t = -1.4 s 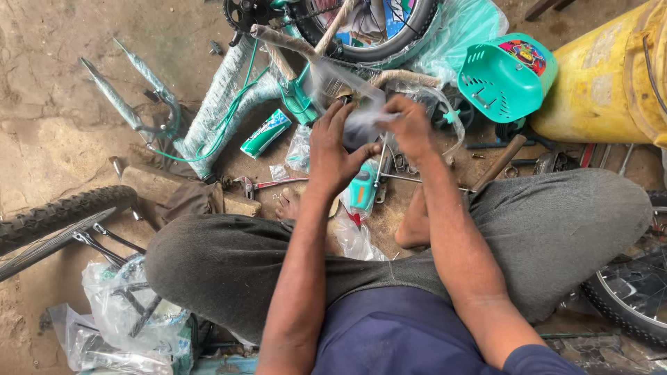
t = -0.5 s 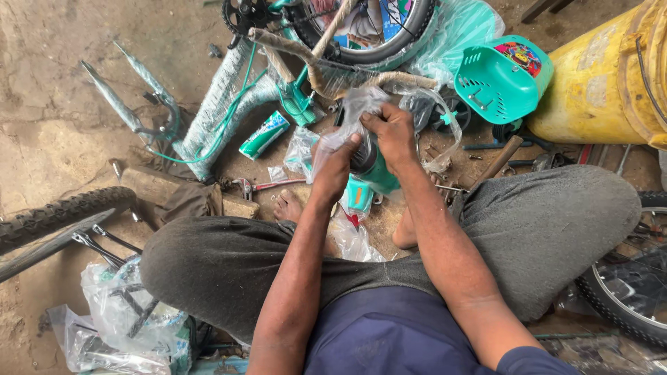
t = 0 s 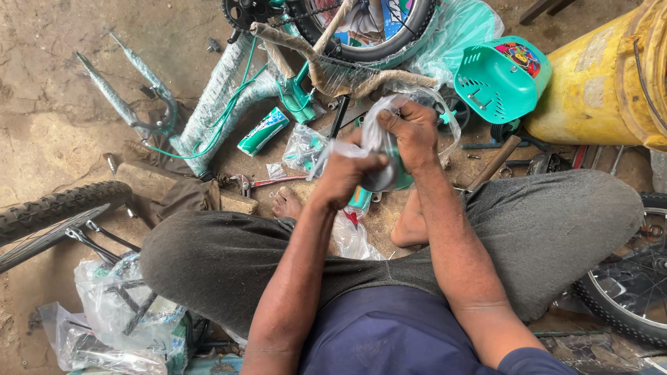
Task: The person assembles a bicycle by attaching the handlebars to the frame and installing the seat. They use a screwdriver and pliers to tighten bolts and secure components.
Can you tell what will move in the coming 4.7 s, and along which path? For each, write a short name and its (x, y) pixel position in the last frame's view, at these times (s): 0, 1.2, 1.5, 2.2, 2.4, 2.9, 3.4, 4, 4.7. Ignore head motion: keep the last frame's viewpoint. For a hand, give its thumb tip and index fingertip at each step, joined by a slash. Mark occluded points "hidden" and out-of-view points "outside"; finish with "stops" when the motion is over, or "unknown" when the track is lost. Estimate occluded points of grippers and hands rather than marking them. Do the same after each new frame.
teal water bottle in clear bag: (384, 156) (354, 128) (367, 130) (353, 128) (337, 120) (321, 142) (325, 145) (312, 144) (322, 144)
left hand: (384, 159)/(383, 139) (373, 142)/(333, 108) (372, 157)/(348, 115) (330, 126)/(312, 101) (358, 145)/(314, 102) (302, 142)/(272, 102) (299, 146)/(297, 102) (274, 136)/(293, 114) (306, 145)/(289, 101)
right hand: (385, 114)/(383, 112) (388, 158)/(387, 153) (387, 145)/(398, 129) (390, 129)/(385, 119) (366, 152)/(359, 139) (374, 161)/(364, 131) (363, 145)/(358, 115) (357, 152)/(357, 133) (370, 149)/(355, 133)

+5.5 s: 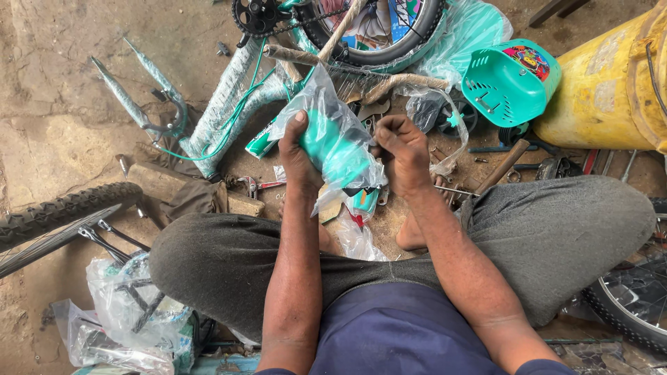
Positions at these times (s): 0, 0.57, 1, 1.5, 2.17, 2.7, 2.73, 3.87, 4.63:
teal water bottle in clear bag: (331, 146) (335, 149) (347, 162) (344, 164) (333, 141) (324, 122) (326, 124) (308, 123) (440, 104)
black plastic bottle holder: hidden hidden hidden hidden hidden hidden hidden (359, 171) (424, 170)
left hand: (300, 116)/(314, 105) (316, 121)/(323, 109) (337, 131)/(340, 118) (342, 142)/(337, 115) (312, 114)/(305, 99) (294, 110)/(285, 94) (298, 111)/(287, 95) (261, 129)/(257, 106) (459, 161)/(444, 125)
right hand: (380, 135)/(383, 126) (382, 139)/(386, 138) (381, 137)/(380, 133) (373, 168)/(359, 147) (367, 158)/(348, 130) (353, 132)/(334, 116) (350, 130)/(333, 118) (363, 134)/(344, 151) (475, 140)/(452, 133)

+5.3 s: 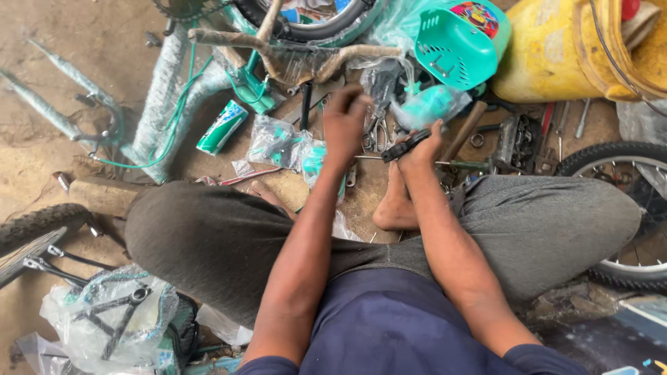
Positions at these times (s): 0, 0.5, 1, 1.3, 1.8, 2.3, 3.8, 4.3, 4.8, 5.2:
black plastic bottle holder: (406, 145) (325, 117) (310, 122) (308, 118) hidden hidden hidden hidden hidden hidden
teal and black brake levers: (276, 144) (276, 144) (276, 144) (276, 144) (276, 144) (266, 146) (307, 91) (296, 98) (281, 84) (279, 68)
clear plastic brake lever bag: (274, 142) (274, 142) (274, 142) (274, 142) (274, 142) (260, 143) (303, 79) (292, 93) (307, 99) (275, 25)
left hand: (368, 96)/(362, 86) (245, 105)/(245, 107) (186, 107)/(187, 109) (153, 110)/(161, 109) (141, 119)/(146, 118) (147, 120)/(148, 119) (279, 105)/(267, 121) (326, 112)/(313, 128) (353, 126)/(342, 138) (278, 89)/(247, 76)
right hand: (443, 120)/(426, 126) (333, 92)/(333, 100) (316, 109)/(317, 102) (307, 90)/(314, 84) (275, 92)/(275, 84) (254, 137)/(249, 109) (309, 117)/(311, 95) (298, 104)/(307, 97) (295, 94)/(306, 87) (272, 73)/(277, 77)

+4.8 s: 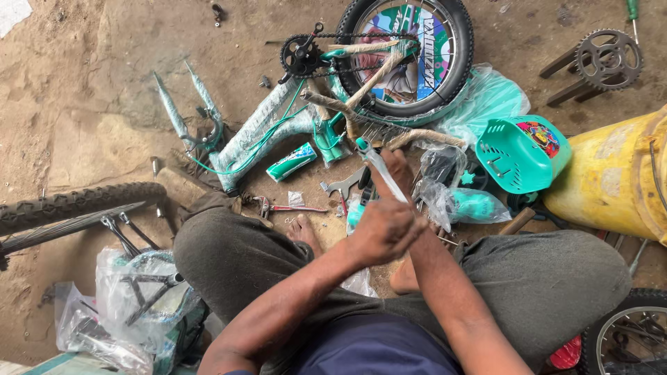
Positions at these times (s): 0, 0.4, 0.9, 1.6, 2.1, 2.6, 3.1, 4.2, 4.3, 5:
teal and black brake levers: (365, 151) (368, 139) (336, 178) (323, 197) stops
clear plastic brake lever bag: (384, 174) (385, 111) (330, 159) (337, 163) (348, 200) (202, 247) (226, 223) stops
pair of teal handlebar grips: (329, 143) (329, 143) (329, 143) (329, 143) (329, 143) (332, 159) (332, 175) (415, 199) (400, 179) (378, 179)
small clear plastic grip bag: (323, 142) (323, 142) (323, 142) (323, 142) (323, 142) (334, 163) (339, 164) (417, 197) (403, 180) (383, 182)
left hand: (429, 222)/(413, 226) (369, 160)/(348, 141) (333, 172)/(320, 171) (354, 240)/(358, 219) (322, 236)/(327, 223) (180, 280)/(169, 265) (335, 190)/(306, 164) (426, 193)/(423, 173) (406, 175)/(399, 159) (375, 178)/(367, 160)
right hand: (370, 162)/(382, 160) (366, 144)/(366, 147) (345, 180)/(347, 177) (370, 166)/(366, 170) (346, 170)/(353, 170) (338, 164)/(346, 167) (361, 208)/(364, 203) (426, 173)/(414, 171) (417, 180)/(402, 175) (394, 175)/(394, 177)

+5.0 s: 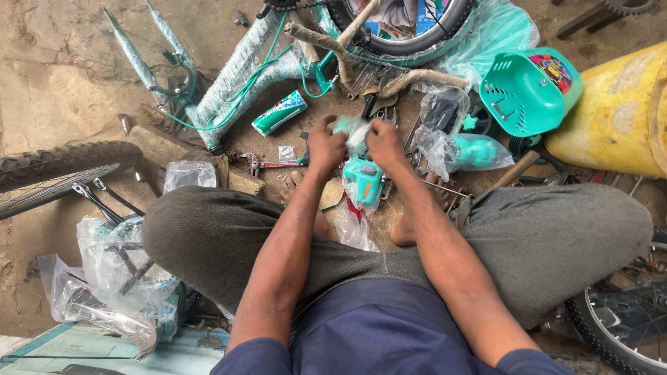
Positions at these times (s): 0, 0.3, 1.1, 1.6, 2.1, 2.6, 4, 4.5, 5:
pair of teal handlebar grips: (349, 131) (346, 135) (333, 147) stops
small clear plastic grip bag: (355, 134) (347, 109) hidden hidden hidden hidden hidden hidden hidden
paper-wrapped handlebar with black stem: (370, 85) (370, 85) (370, 85) (370, 85) (381, 102) (348, 74) (255, 58) (294, 68) (274, 85)
paper and plastic wrapping sleeve: (440, 78) (440, 78) (440, 78) (440, 78) (440, 78) (457, 35) (391, 79) (388, 162) (351, 165)
second paper and plastic wrapping sleeve: (313, 37) (313, 37) (313, 37) (313, 37) (313, 37) (230, 35) outside outside outside
left hand: (346, 130)/(337, 112) (350, 123)/(341, 116) (48, 258)/(57, 242) (319, 73)/(306, 66) (345, 121)/(332, 108) (342, 86)/(333, 86) (217, 36)/(222, 37) (237, 74)/(259, 55) (272, 70)/(274, 92)
right hand: (366, 127)/(367, 129) (346, 135)/(344, 126) (367, 130)/(367, 129) (357, 142)/(354, 138) (370, 133)/(375, 133) (344, 122)/(346, 112) (448, 107)/(444, 104) (350, 142)/(345, 112) (325, 171)/(320, 157)

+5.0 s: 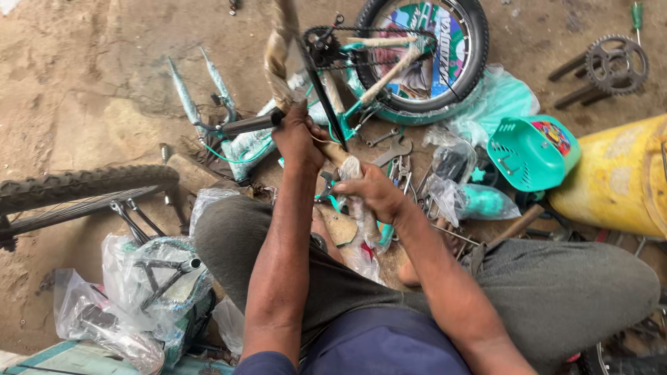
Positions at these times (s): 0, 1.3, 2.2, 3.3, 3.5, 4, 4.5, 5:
paper-wrapped handlebar with black stem: (300, 117) (324, 101) (332, 116) (354, 88) (352, 94) (323, 96) (333, 107) (334, 106)
paper and plastic wrapping sleeve: (360, 198) (363, 208) (476, 152) hidden hidden hidden hidden hidden
second paper and plastic wrapping sleeve: (279, 36) (206, 55) hidden (368, 200) (365, 195) (370, 192) (390, 220) (407, 228)
left hand: (303, 100)/(302, 118) (337, 111)/(336, 92) (313, 96)/(311, 100) (344, 113)/(343, 75) (354, 105)/(354, 86) (340, 106)/(323, 91) (349, 117)/(331, 103) (350, 107)/(336, 86)
right hand: (339, 187)/(335, 176) (338, 208)/(332, 203) (451, 160)/(464, 146) (353, 177)/(336, 189) (360, 187)/(339, 188) (353, 205)/(356, 198) (369, 230)/(369, 226) (386, 211)/(383, 223)

